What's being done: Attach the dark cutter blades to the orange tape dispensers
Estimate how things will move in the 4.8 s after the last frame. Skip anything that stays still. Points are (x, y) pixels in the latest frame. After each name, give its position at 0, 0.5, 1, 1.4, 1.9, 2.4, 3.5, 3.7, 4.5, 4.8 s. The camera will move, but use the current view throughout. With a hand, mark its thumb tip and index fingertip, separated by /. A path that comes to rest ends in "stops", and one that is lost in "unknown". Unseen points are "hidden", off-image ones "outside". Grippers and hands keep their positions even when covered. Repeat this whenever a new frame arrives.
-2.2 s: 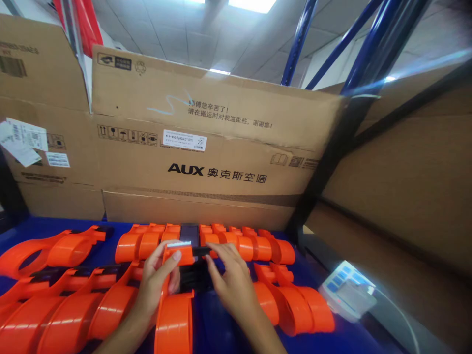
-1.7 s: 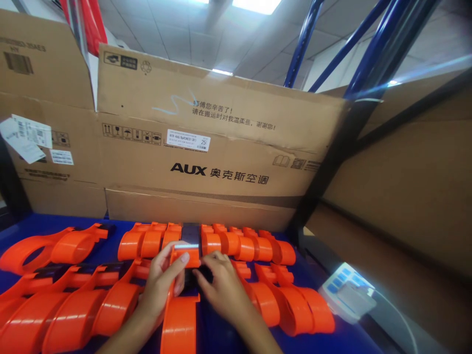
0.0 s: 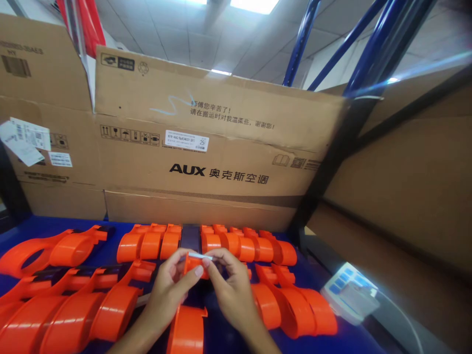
orange tape dispenser: (187, 315) (173, 309) (155, 300) (161, 303) (176, 288) (201, 264) (99, 246) (103, 246) (109, 245) (109, 245)
orange tape dispenser: (74, 247) (74, 247) (74, 247) (74, 247) (74, 247) (74, 247) hidden hidden (81, 221) (119, 231)
metal cutter blade: (201, 257) (211, 248) (186, 269) (188, 261) hidden hidden hidden hidden hidden hidden
left hand: (202, 263)/(198, 256) (185, 249)/(188, 243) (163, 238)/(165, 258) (170, 239)/(165, 275) (161, 237)/(177, 240) (199, 281)/(189, 241) (95, 240)/(115, 226) (92, 249)/(121, 229) (101, 224)/(104, 204) (126, 244)/(135, 213)
right hand: (204, 257)/(203, 259) (220, 247)/(217, 248) (196, 268)/(190, 271) (200, 262)/(193, 258) (189, 346)/(194, 252) (203, 289)/(214, 240) (218, 263)/(205, 258) (220, 263)/(206, 257) (219, 265)/(203, 261) (216, 266)/(202, 262)

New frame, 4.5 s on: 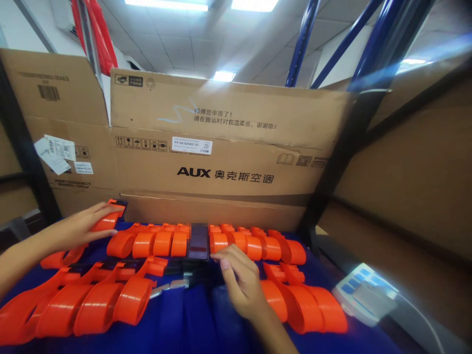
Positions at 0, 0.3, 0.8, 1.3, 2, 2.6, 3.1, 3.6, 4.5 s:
orange tape dispenser: (103, 220) (135, 228) (208, 274) (206, 283) (201, 291) (195, 296) (187, 298) (179, 299) (202, 304)
metal cutter blade: hidden hidden (220, 223) (212, 231) (201, 241) (200, 240) (197, 241) (194, 241) (201, 251)
small dark blue plastic flap: hidden (152, 193) (219, 241) (212, 247) hidden hidden hidden hidden (213, 263)
left hand: (119, 224)/(121, 206) (141, 241)/(147, 213) (208, 324)/(219, 270) (205, 246)/(205, 233) (201, 244)/(198, 227) (196, 247)/(198, 233) unknown
right hand: (224, 259)/(209, 256) (221, 260)/(209, 257) (219, 246)/(212, 245) (214, 249)/(205, 243) (213, 265)/(209, 271) (214, 264)/(208, 267) (230, 260)/(225, 259) (232, 286)/(228, 285) (214, 266)/(209, 255)

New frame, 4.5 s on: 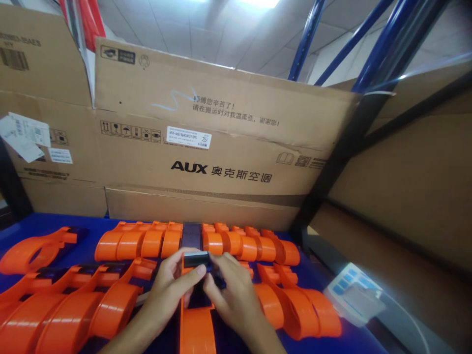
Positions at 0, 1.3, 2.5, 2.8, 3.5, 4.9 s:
orange tape dispenser: (198, 320) (192, 313) (182, 318) (182, 316) (186, 317) (179, 315)
metal cutter blade: (195, 254) (191, 251) (190, 253) (189, 250) (191, 253) (186, 248)
small dark blue plastic flap: (208, 267) (202, 259) (228, 250) (233, 256) hidden hidden
left hand: (204, 264)/(203, 253) (199, 255)/(200, 251) (194, 256)/(196, 251) (192, 253)/(193, 251) (196, 257)/(196, 252) (187, 252)/(187, 255)
right hand: (209, 270)/(203, 258) (211, 272)/(200, 253) (229, 248)/(222, 251) (236, 255)/(226, 251) (223, 257)/(216, 249) (197, 273)/(195, 279)

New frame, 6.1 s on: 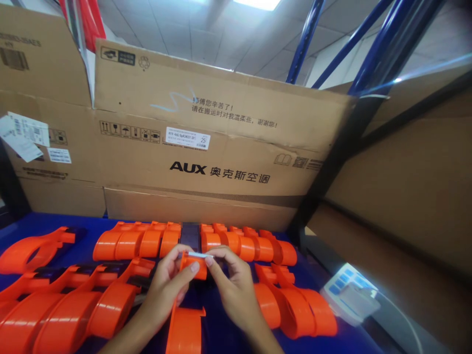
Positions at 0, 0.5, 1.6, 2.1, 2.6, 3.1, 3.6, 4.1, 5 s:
orange tape dispenser: (184, 317) (163, 308) hidden (204, 278) (162, 260) (79, 232) (86, 243) stops
orange tape dispenser: (29, 253) (29, 253) (29, 253) (29, 253) (29, 253) (29, 253) (29, 253) (33, 229) (207, 285)
metal cutter blade: (200, 256) (220, 243) hidden hidden hidden hidden hidden hidden hidden
left hand: (196, 259)/(194, 255) (176, 239)/(183, 244) unknown
right hand: (207, 256)/(205, 256) (225, 245)/(221, 246) (199, 325)/(194, 255) (206, 315)/(206, 248) (229, 293)/(208, 247) (237, 270)/(212, 248) (237, 269)/(211, 253) (234, 269)/(209, 260) (215, 249)/(206, 239)

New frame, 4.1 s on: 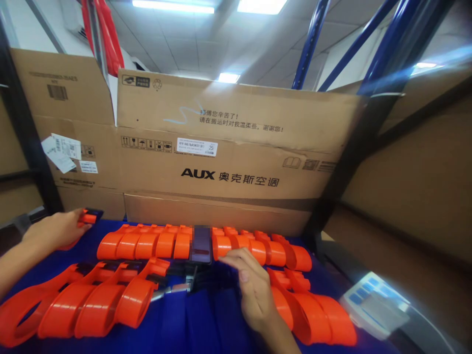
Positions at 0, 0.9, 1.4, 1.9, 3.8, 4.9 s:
orange tape dispenser: (74, 229) (217, 282) (205, 289) (207, 293) (181, 290) (210, 305)
metal cutter blade: hidden (226, 236) (216, 233) (211, 242) (195, 236) (210, 250)
small dark blue plastic flap: hidden (231, 256) (219, 249) (218, 259) hidden (221, 266)
left hand: (93, 216)/(84, 211) (212, 256)/(207, 229) (206, 248)/(206, 232) (206, 254)/(204, 237) (189, 242)/(193, 247) (216, 260)/(214, 254)
right hand: (242, 269)/(219, 261) (225, 250)/(216, 241) (222, 253)/(216, 244) (216, 264)/(215, 267) (234, 288)/(227, 287) (222, 267)/(215, 256)

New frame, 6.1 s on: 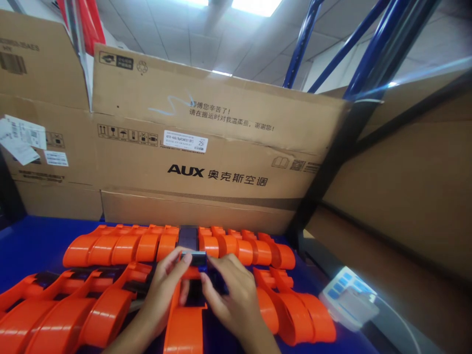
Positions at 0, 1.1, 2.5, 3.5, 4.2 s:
orange tape dispenser: (185, 317) (176, 313) (158, 318) (182, 320) (193, 318)
metal cutter blade: (194, 253) (184, 245) (180, 247) (197, 259) (204, 256)
small dark blue plastic flap: (204, 264) (224, 259) hidden hidden hidden
left hand: (193, 254)/(196, 259) (183, 246)/(186, 254) (173, 247)/(183, 248) (195, 260)/(193, 255) (201, 271)/(198, 255)
right hand: (207, 271)/(205, 257) (231, 264)/(221, 257) (201, 281)/(195, 273) (209, 264)/(204, 259) (214, 256)/(212, 258)

